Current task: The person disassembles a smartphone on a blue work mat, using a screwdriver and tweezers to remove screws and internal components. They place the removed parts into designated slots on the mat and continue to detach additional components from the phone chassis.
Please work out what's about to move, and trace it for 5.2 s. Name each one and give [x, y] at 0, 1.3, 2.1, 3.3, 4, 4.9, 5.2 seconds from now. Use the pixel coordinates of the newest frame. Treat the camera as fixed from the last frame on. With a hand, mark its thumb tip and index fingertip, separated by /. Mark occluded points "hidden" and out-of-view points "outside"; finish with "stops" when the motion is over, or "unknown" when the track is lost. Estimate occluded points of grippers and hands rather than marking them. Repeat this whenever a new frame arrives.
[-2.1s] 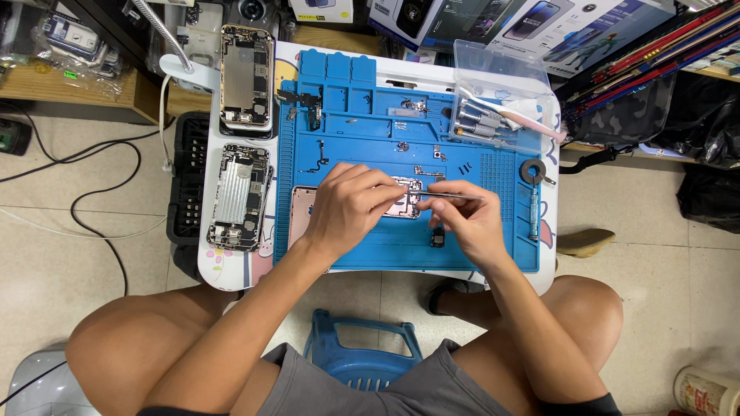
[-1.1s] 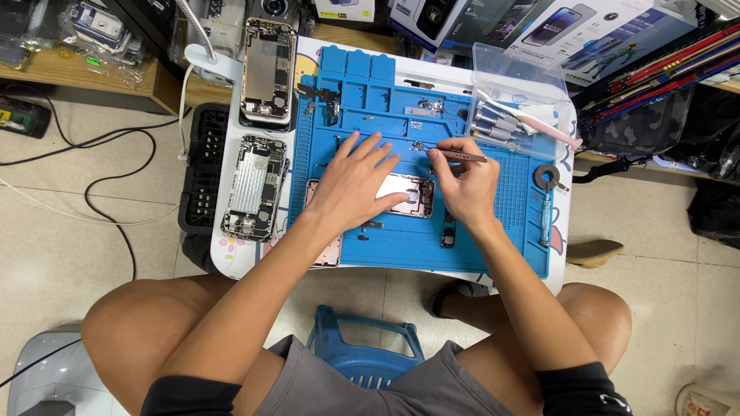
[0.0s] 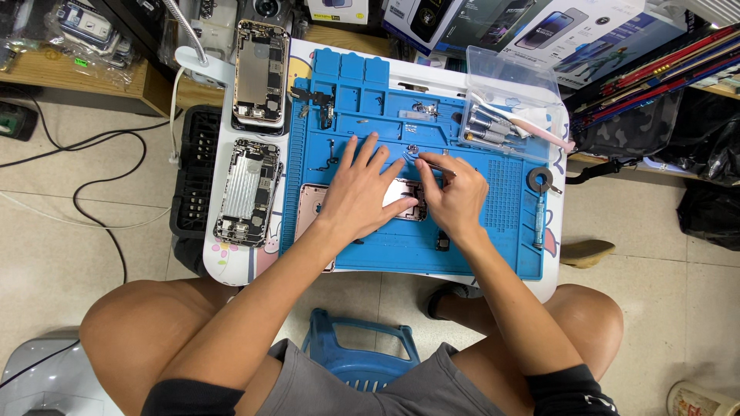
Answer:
rose-gold phone chassis with internal components: [388, 198] [388, 198] [388, 198] [388, 200] [390, 197] [394, 199] [417, 188]
curved metal tweezers: [437, 166] [436, 163] [455, 204] [465, 195] [454, 207] [446, 206] [472, 196]
left hand: [418, 203]/[401, 165] [417, 205]/[400, 166] [322, 190]/[325, 178] [352, 214]/[360, 177] [352, 214]/[365, 184] [354, 213]/[379, 178] [374, 216]/[391, 194]
right hand: [421, 160]/[421, 157] [422, 155]/[420, 149] [441, 204]/[440, 195] [463, 199]/[458, 192] [448, 208]/[444, 202] [437, 208]/[436, 214] [458, 200]/[458, 218]

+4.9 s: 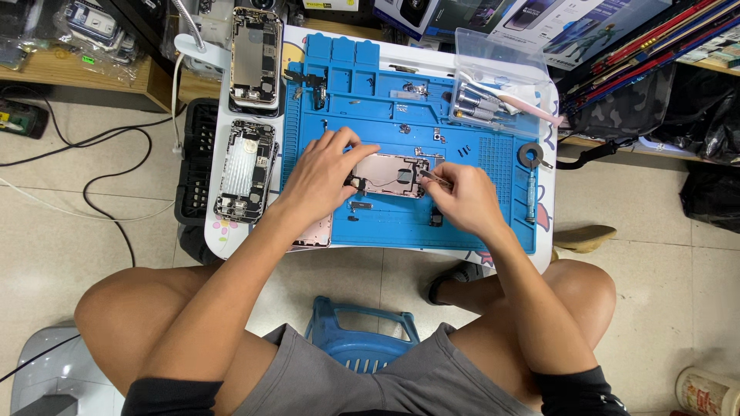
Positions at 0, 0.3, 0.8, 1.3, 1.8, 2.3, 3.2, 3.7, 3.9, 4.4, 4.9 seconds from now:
rose-gold phone chassis with internal components: [387, 176] [408, 162] [410, 166] [407, 172] [416, 200] [421, 214] [387, 172] [391, 182] stops
curved metal tweezers: [437, 179] [461, 167] [483, 169] [474, 175] [468, 174] [473, 178] [526, 163] [518, 165] [516, 167] [517, 167] [522, 171]
left hand: [349, 190]/[372, 153] [367, 189]/[382, 166] [381, 180]/[387, 182] [383, 196]/[390, 180] [391, 221]/[400, 208] [401, 235]/[407, 221] [366, 175]/[374, 179] [370, 197]/[376, 191] [369, 199]/[375, 193] [368, 200]/[371, 194] [350, 151]/[354, 143]
right hand: [429, 182]/[428, 188] [448, 172]/[448, 189] [445, 165]/[441, 168] [431, 170]/[446, 149] [438, 163]/[448, 155] [460, 163]/[454, 177] [515, 141]/[485, 146] [509, 142]/[481, 148] [506, 144]/[479, 150] [508, 145]/[480, 150] [523, 147]/[486, 150]

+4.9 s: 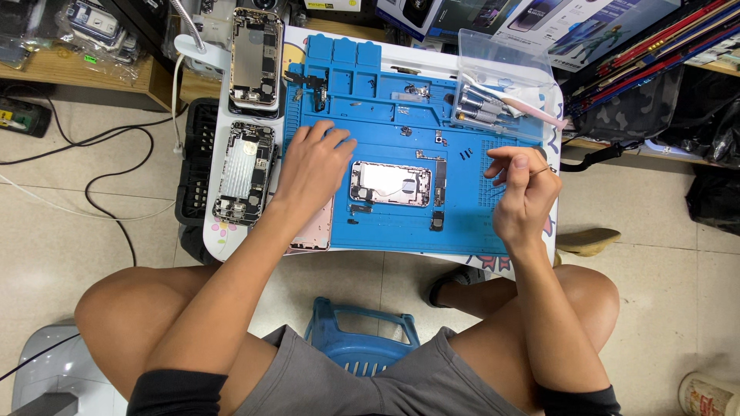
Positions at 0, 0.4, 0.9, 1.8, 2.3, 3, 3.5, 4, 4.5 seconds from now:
curved metal tweezers: [523, 177] [510, 179] [518, 181] [510, 186] [509, 186] [510, 183] [511, 183] [527, 166] [521, 172]
left hand: [349, 154]/[353, 145] [347, 156]/[352, 150] [351, 152]/[352, 139] [343, 146]/[349, 139] [353, 140]/[353, 140] [362, 130]/[361, 131] [374, 131]/[377, 130] [391, 195]/[392, 167] [386, 202]/[394, 167]
right hand: [524, 153]/[486, 155] [534, 154]/[487, 154] [551, 155]/[501, 158] [543, 151]/[493, 160] [539, 152]/[491, 161] [540, 151]/[491, 160] [539, 153]/[492, 164] [518, 155]/[507, 155] [516, 171]/[518, 166]

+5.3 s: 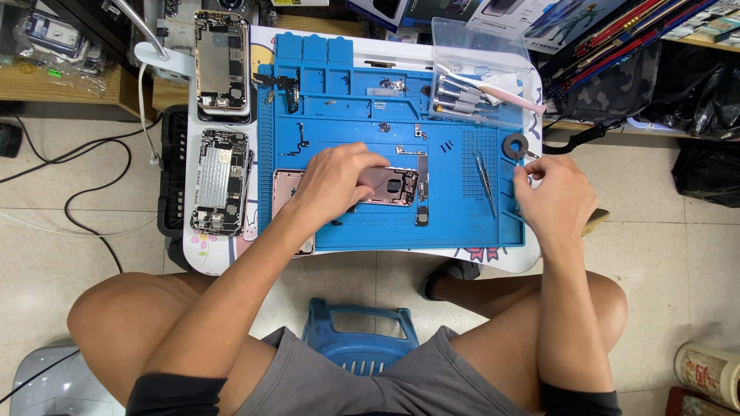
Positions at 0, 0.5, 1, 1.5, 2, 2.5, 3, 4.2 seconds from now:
light-blue precision screwdriver: [533, 183] [518, 182] [526, 181] [517, 152] [458, 169] [450, 173] [452, 171] [431, 176]
left hand: [367, 195]/[382, 166] [367, 189]/[382, 165] [366, 188]/[385, 171] [369, 186]/[387, 174] [366, 189]/[381, 174] [377, 190]/[390, 158] [374, 198]/[384, 158] [379, 206]/[387, 168]
right hand: [520, 170]/[526, 173] [519, 183]/[526, 188] [525, 186]/[533, 189] [510, 143]/[506, 147] [470, 150]/[460, 162] [454, 156]/[451, 170] [454, 155]/[451, 168] [423, 168]/[429, 175]

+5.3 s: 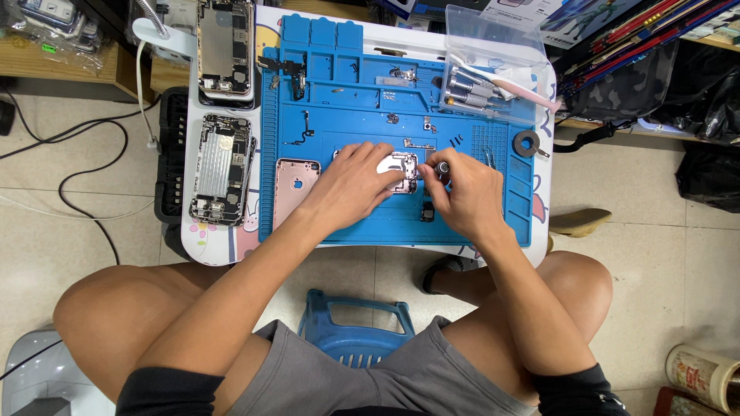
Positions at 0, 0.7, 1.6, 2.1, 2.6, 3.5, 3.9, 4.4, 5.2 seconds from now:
light-blue precision screwdriver: [435, 171] [426, 167] [429, 163] [427, 165] [431, 172] [437, 171] [451, 164] [446, 137] [412, 141]
left hand: [391, 192]/[397, 179] [392, 192]/[399, 182] [392, 190]/[398, 184] [393, 191]/[398, 184] [393, 191]/[400, 184] [392, 192]/[401, 182] [391, 191]/[401, 182] [391, 192]/[402, 162] [381, 161]/[368, 133]
right hand: [424, 165]/[430, 170] [423, 158]/[425, 157] [426, 160]/[419, 151] [421, 163]/[419, 156] [425, 174]/[423, 159] [429, 180]/[427, 166] [438, 170]/[442, 158] [441, 131]/[442, 130] [410, 137]/[408, 130]

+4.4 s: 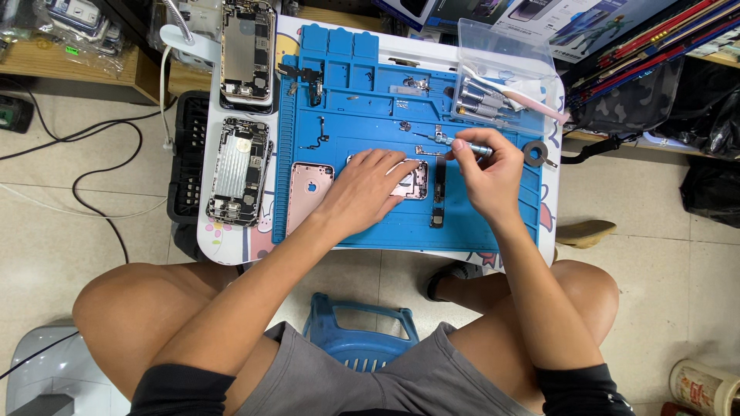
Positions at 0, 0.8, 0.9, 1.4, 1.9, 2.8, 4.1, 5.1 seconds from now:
light-blue precision screwdriver: [458, 144] [424, 148] [424, 148] [419, 145] [420, 145] [418, 145] [437, 145] [528, 160]
left hand: [401, 197]/[413, 168] [393, 167]/[380, 140] [393, 167]/[381, 138] [389, 165]/[377, 139] [389, 157]/[379, 130] [384, 155]/[367, 127] [390, 159]/[381, 132] [394, 162]/[381, 134]
right hand: [453, 139]/[454, 138] [423, 144]/[420, 137] [423, 144]/[421, 137] [419, 140]/[415, 133] [419, 141]/[415, 134] [418, 141]/[413, 134] [434, 141]/[431, 133] [524, 159]/[529, 145]

